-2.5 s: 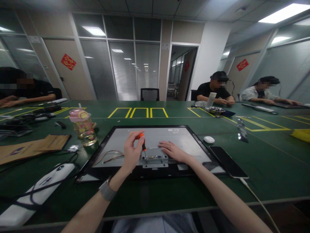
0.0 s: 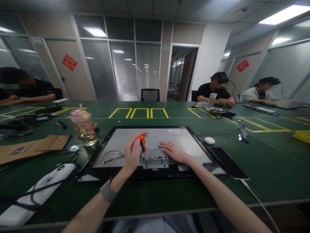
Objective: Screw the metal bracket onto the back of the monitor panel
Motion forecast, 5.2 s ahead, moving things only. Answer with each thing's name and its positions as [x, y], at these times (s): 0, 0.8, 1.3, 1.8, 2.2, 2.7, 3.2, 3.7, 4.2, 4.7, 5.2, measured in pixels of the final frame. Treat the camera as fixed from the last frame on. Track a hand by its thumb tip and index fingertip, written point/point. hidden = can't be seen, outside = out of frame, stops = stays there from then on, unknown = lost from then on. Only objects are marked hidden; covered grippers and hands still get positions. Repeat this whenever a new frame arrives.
left hand: [139, 138]/[145, 134] [141, 139]/[145, 134] [137, 137]/[144, 133] [143, 140]/[145, 136] [139, 138]/[144, 133] [138, 138]/[144, 134] [141, 139]/[146, 136] [144, 140]/[147, 136] [145, 140]/[147, 135] [142, 139]/[145, 132] [143, 139]/[144, 136]

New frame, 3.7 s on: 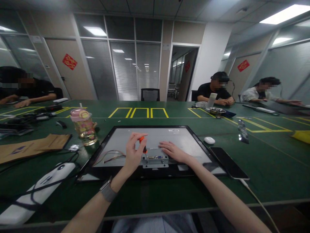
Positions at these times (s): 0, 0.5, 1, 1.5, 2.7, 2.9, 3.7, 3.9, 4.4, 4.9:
left hand: [144, 139]/[147, 136] [146, 140]/[147, 135] [142, 139]/[146, 132] [143, 138]/[145, 136] [142, 138]/[144, 135] [142, 138]/[144, 136] [137, 137]/[143, 132] [142, 138]/[145, 136] stops

